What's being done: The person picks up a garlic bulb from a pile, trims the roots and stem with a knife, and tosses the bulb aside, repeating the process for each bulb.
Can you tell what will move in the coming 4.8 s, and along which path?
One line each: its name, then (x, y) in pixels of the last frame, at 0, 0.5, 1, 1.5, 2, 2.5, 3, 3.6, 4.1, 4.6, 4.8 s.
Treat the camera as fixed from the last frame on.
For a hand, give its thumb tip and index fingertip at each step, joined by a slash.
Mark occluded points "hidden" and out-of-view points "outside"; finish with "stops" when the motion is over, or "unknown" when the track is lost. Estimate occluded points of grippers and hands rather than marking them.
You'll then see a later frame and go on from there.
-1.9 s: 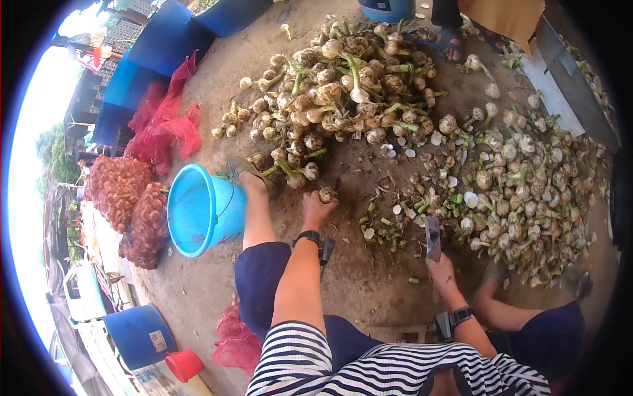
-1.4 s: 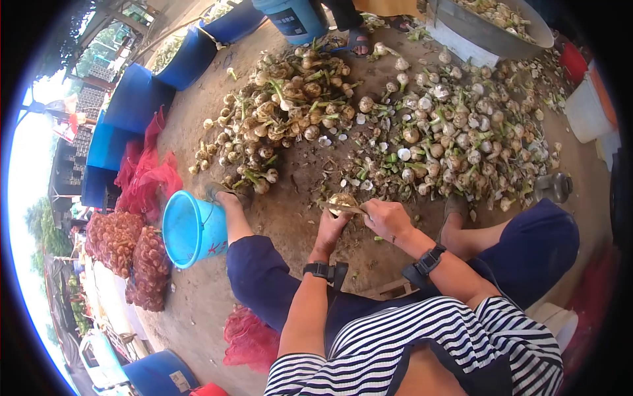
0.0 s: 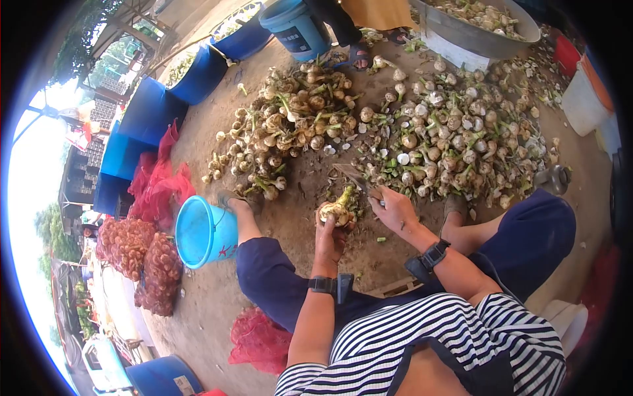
knife: (358, 182) (381, 191) (385, 199) (379, 189) (346, 203) (382, 189) (392, 211) (393, 197) (376, 178) (336, 221) (342, 224)
garlic bulb: (334, 213) (334, 140) hidden hidden hidden hidden hidden hidden hidden hidden hidden
garlic bulb: (280, 183) (280, 183) (297, 181) (318, 179) (346, 200) (343, 205) (324, 187) hidden hidden hidden hidden
garlic bulb: (270, 193) (270, 193) (270, 193) (270, 193) (270, 193) (270, 193) hidden hidden (337, 189) (338, 214) (336, 220)
left hand: (338, 215)/(332, 202) (331, 134)/(334, 132) (294, 176)/(288, 169) (319, 178)/(315, 178) (354, 205)/(354, 207) (355, 216)/(342, 191) (332, 183)/(328, 177) (329, 194)/(306, 190) (340, 189)/(335, 183) (351, 221)/(346, 214) (353, 225)/(348, 219)
right hand: (373, 200)/(376, 194) (387, 210)/(392, 209) (385, 213)/(388, 212) (378, 205)/(382, 203) (366, 212)/(366, 204) (387, 199)/(390, 196) (394, 223)/(399, 222) (394, 210)/(399, 214) (379, 198)/(383, 195) (362, 224)/(364, 219) (364, 227)/(365, 220)

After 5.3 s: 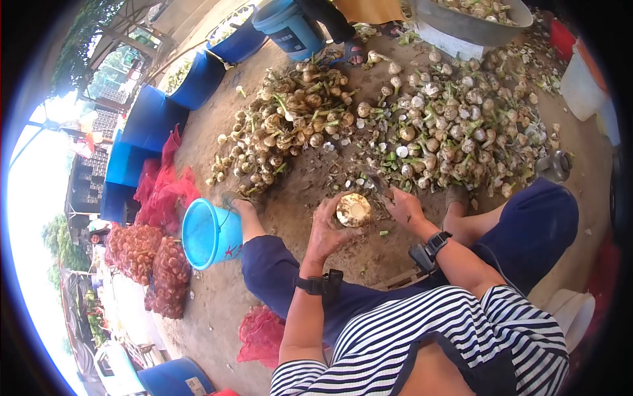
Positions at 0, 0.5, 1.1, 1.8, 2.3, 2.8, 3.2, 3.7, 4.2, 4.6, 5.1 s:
knife: (382, 188) (390, 199) (381, 191) (368, 177) (354, 199) (384, 184) (388, 188) (390, 186) (376, 177) (343, 198) (392, 185)
garlic bulb: (353, 210) (337, 213) hidden hidden hidden hidden hidden hidden hidden hidden hidden
garlic bulb: hidden hidden (280, 151) (317, 175) (347, 196) (347, 197) (342, 186) hidden hidden hidden hidden
garlic bulb: hidden hidden hidden (295, 202) (295, 202) (295, 202) (295, 202) (295, 202) (318, 185) (344, 194) (356, 206)
left hand: (364, 233)/(344, 193) (320, 206)/(333, 196) (291, 148)/(271, 148) (318, 174)/(317, 170) (357, 200)/(358, 202) (358, 208)/(349, 188) (345, 181)/(342, 177) (326, 179)/(332, 163) (323, 190)/(319, 188) (353, 199)/(352, 196) (366, 225)/(354, 190)
right hand: (388, 200)/(391, 196) (392, 207)/(397, 204) (384, 207)/(387, 207) (370, 193)/(373, 188) (370, 204)/(370, 197) (387, 193)/(390, 188) (392, 198)/(396, 196) (392, 201)/(396, 200) (377, 193)/(381, 191) (364, 205)/(363, 197) (399, 198)/(403, 195)

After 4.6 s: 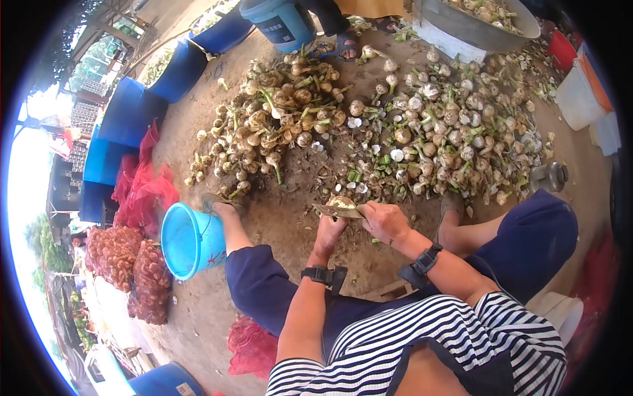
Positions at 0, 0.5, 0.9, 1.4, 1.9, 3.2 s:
knife: (340, 211) (390, 193) (353, 174) (381, 202) (386, 192) (380, 186)
garlic bulb: (340, 205) (360, 224) (329, 217) outside hidden hidden
garlic bulb: (273, 158) (273, 158) (273, 158) (273, 158) (273, 156) (360, 219)
left hand: (351, 212)/(349, 207) (371, 247)/(358, 207) (333, 217)/(325, 207) (373, 68)/(342, 47) (283, 165)/(268, 157) (366, 245)/(355, 204)
right hand: (363, 218)/(362, 210) (397, 208)/(400, 204) (369, 196)/(372, 189) (381, 210)/(385, 212) (384, 207)/(387, 208) (395, 205)/(399, 204)

